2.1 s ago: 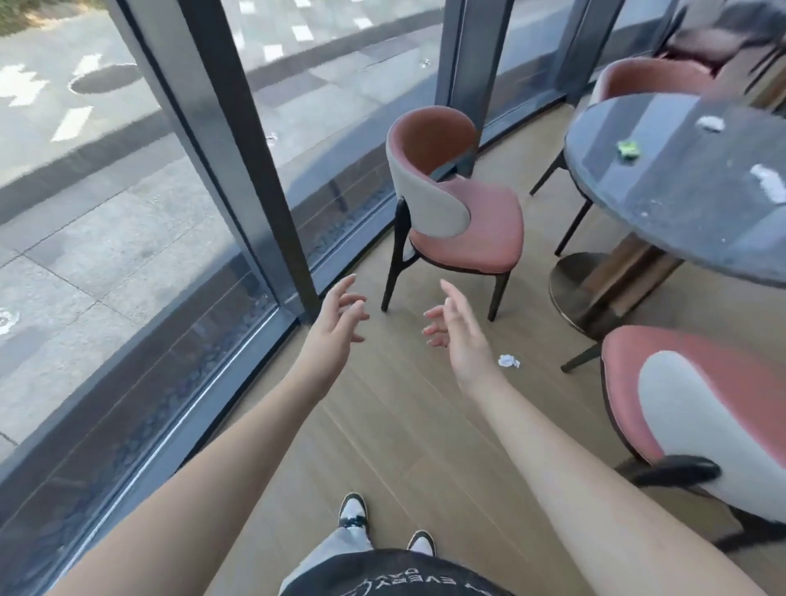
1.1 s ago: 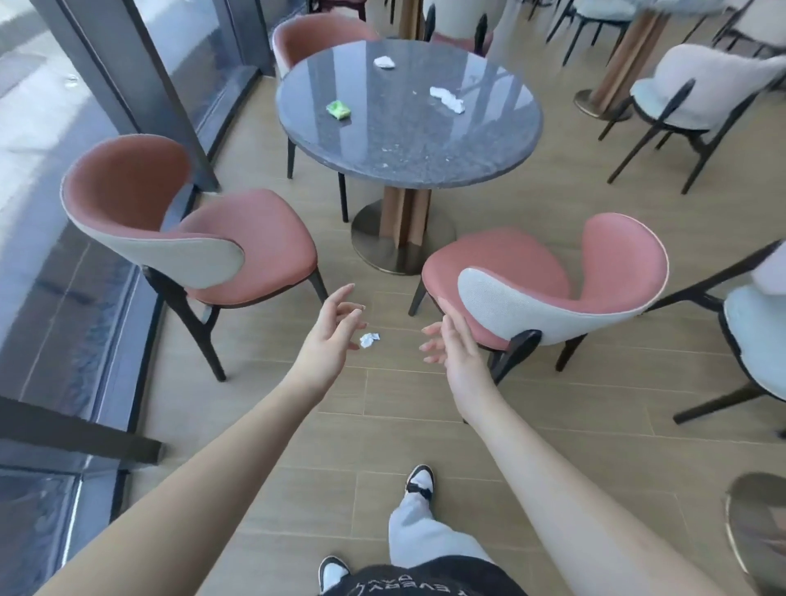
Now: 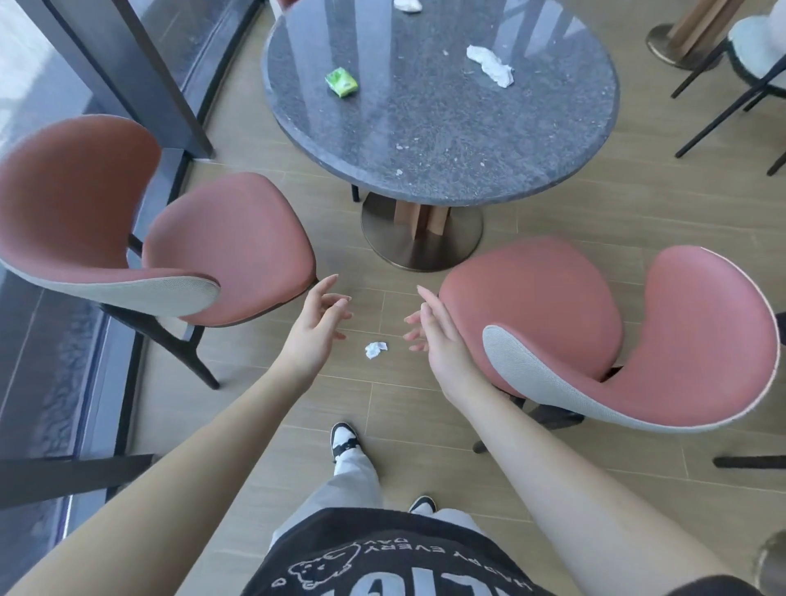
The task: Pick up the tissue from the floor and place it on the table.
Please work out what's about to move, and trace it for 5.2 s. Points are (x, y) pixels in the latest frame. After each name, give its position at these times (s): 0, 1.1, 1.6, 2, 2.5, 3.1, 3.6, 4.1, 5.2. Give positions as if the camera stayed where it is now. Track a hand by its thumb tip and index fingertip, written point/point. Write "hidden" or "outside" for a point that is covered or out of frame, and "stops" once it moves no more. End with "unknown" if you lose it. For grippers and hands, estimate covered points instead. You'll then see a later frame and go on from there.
crumpled white tissue: (376, 350) (376, 350) (376, 350) (373, 350) (374, 343) (366, 301) (368, 276) (361, 235) (457, 236)
left hand: (344, 300)/(340, 275) (360, 307)/(357, 297) (361, 327)/(358, 318) (358, 335)/(356, 325) (359, 336)/(357, 324) (361, 292)/(354, 277) (374, 272)/(375, 260) (371, 233)/(380, 230) (460, 236)/(494, 225)
right hand: (422, 306)/(416, 287) (382, 323)/(380, 318) (375, 348)/(373, 344) (374, 359)/(373, 354) (376, 352)/(380, 342) (371, 320)/(373, 307) (374, 302)/(374, 285) (369, 259)/(357, 242) (548, 300)/(554, 279)

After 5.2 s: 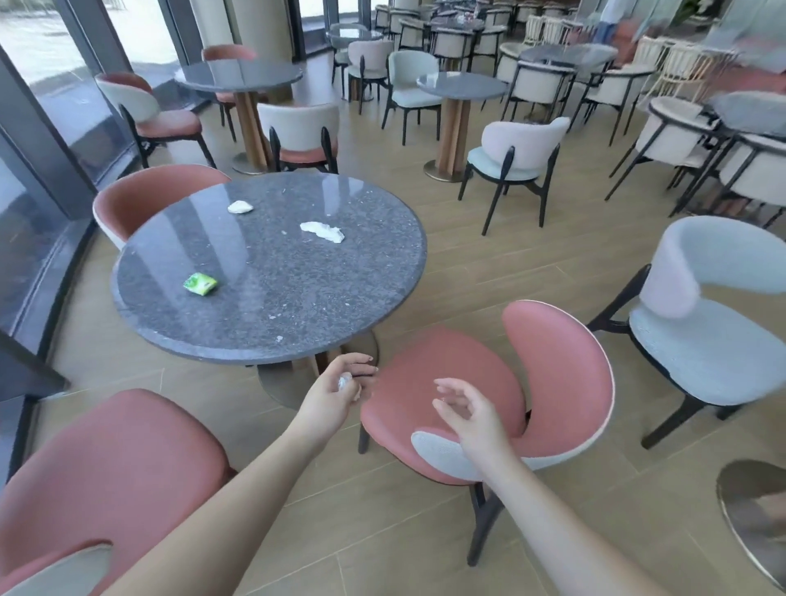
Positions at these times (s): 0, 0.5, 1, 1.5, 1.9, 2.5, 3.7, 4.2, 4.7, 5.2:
crumpled white tissue: (346, 383) (507, 397) (600, 359) (658, 326) (708, 324) (666, 272) (549, 196) (503, 197) (452, 199) (434, 218)
left hand: (349, 384)/(370, 364) (509, 406)/(538, 375) (606, 362)/(634, 350) (651, 334)/(692, 321) (702, 329)/(730, 313) (668, 276)/(680, 263) (552, 196)/(550, 186) (503, 197)/(500, 185) (453, 201)/(452, 189) (436, 220)/(431, 209)
right hand: (436, 403)/(432, 386) (611, 417)/(606, 391) (701, 397)/(697, 376) (777, 368)/(772, 351) outside (746, 278)/(736, 267) (582, 187)/(573, 179) (521, 179)/(510, 177) (471, 189)/(462, 187) (443, 211)/(433, 212)

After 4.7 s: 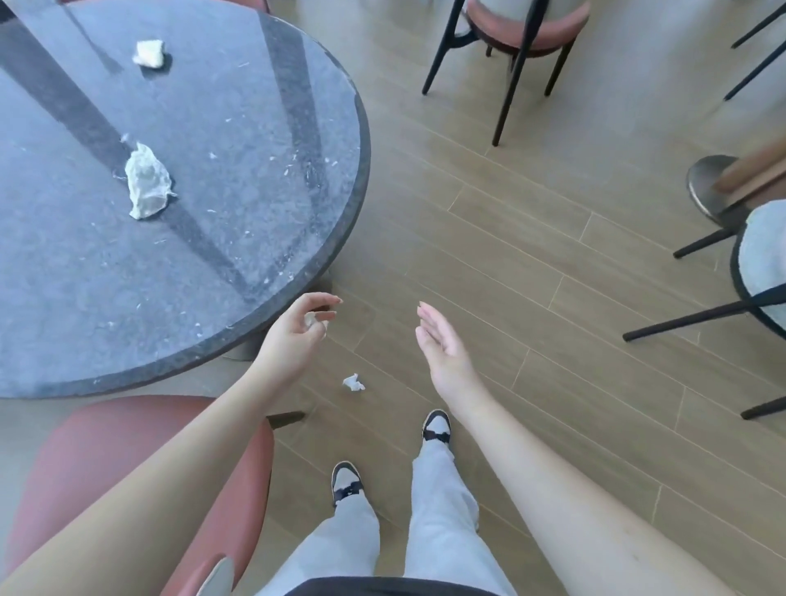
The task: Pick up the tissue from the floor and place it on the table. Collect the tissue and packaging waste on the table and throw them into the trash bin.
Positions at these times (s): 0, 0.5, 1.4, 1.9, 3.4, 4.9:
crumpled white tissue: (314, 322) (349, 300) (331, 341) (327, 352) hidden hidden
small crumpled white tissue: (354, 383) (354, 383) (354, 383) (350, 383) (356, 354) hidden
left hand: (317, 325)/(341, 300) (352, 305)/(365, 280) (332, 345)/(341, 329) (327, 354)/(337, 343) (349, 342)/(354, 324) (243, 179)/(237, 206)
right hand: (419, 329)/(418, 304) (409, 296)/(404, 281) (356, 340)/(354, 330) (349, 377)/(345, 373) (367, 348)/(354, 342) (321, 177)/(304, 175)

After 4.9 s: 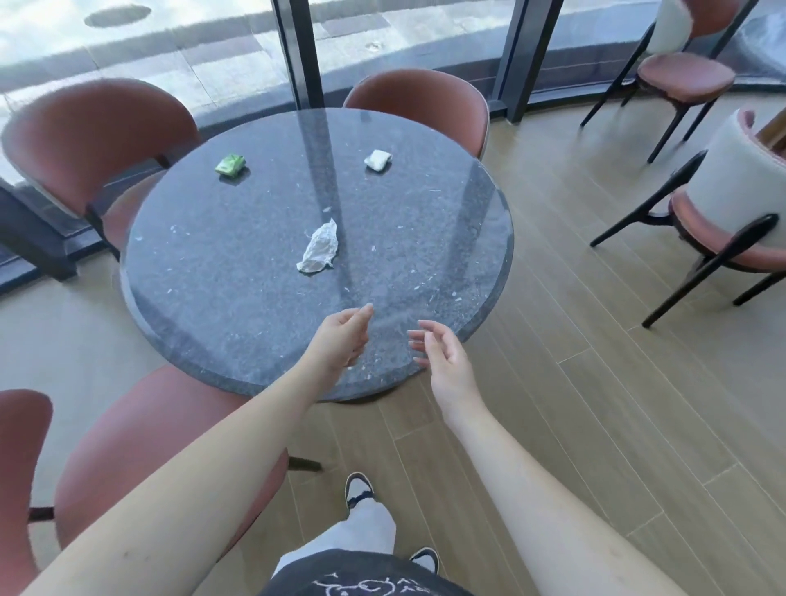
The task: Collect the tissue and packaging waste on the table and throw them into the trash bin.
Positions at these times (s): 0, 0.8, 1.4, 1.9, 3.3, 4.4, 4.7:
large wrinkled white tissue: (319, 247) (319, 247) (326, 248) (333, 261) (334, 224) (473, 187) (511, 177)
left hand: (370, 308)/(352, 329) (311, 232)/(318, 217) (309, 247)/(312, 232) (324, 256)/(325, 250) (337, 206)/(339, 199) (485, 166)/(496, 177) (523, 161)/(535, 155)
right hand: (426, 335)/(414, 327) (386, 228)/(376, 225) (381, 191)/(371, 191) (370, 190)/(360, 190) (370, 174)/(361, 171) (528, 149)/(518, 145) (577, 125)/(567, 120)

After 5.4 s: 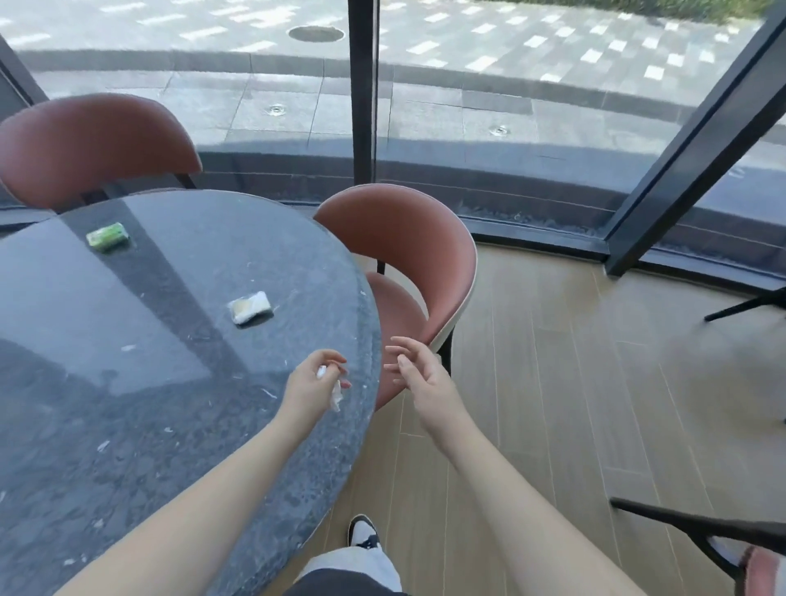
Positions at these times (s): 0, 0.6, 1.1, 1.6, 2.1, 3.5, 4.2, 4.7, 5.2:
large wrinkled white tissue: (333, 388) (279, 362) (254, 383) (226, 373) (217, 377) (498, 190) (499, 128) (496, 96) (441, 85)
folded stained napkin: (249, 308) (249, 308) (249, 308) (243, 312) (247, 316) (549, 187) (545, 130) (541, 89) (481, 70)
left hand: (332, 369)/(344, 366) (265, 352)/(275, 334) (231, 380)/(235, 361) (206, 365)/(207, 350) (196, 371)/(198, 348) (519, 201)/(508, 181) (508, 125)/(508, 123) (502, 99)/(502, 88) (444, 84)/(448, 79)
right hand: (401, 360)/(389, 344) (316, 296)/(304, 286) (255, 293)/(243, 293) (244, 315)/(240, 296) (237, 307)/(249, 303) (549, 171)/(541, 185) (543, 120)/(543, 125) (539, 82)/(535, 84) (479, 67)/(476, 67)

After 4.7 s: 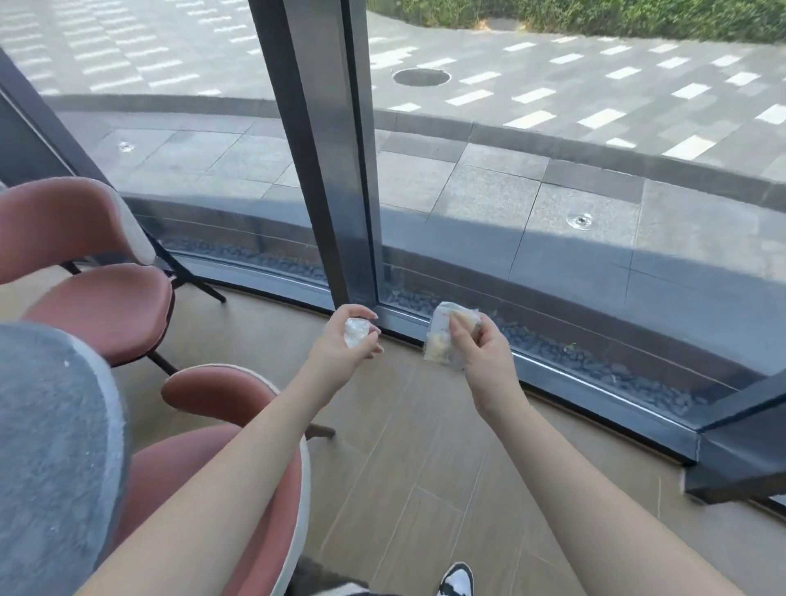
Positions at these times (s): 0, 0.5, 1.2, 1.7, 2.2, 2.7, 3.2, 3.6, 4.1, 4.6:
large wrinkled white tissue: (357, 332) (304, 276) (194, 219) (126, 215) (0, 265) outside outside outside outside outside
folded stained napkin: (450, 333) (384, 255) (254, 185) (176, 171) (48, 210) outside outside outside outside outside
left hand: (374, 334)/(374, 318) (317, 269)/(319, 266) (205, 218)/(202, 206) (136, 214)/(129, 199) (11, 261)/outside outside outside outside outside outside
right hand: (450, 318)/(445, 318) (384, 248)/(381, 246) (250, 179)/(244, 174) (171, 168)/(163, 161) (44, 205)/(42, 209) outside outside outside outside outside

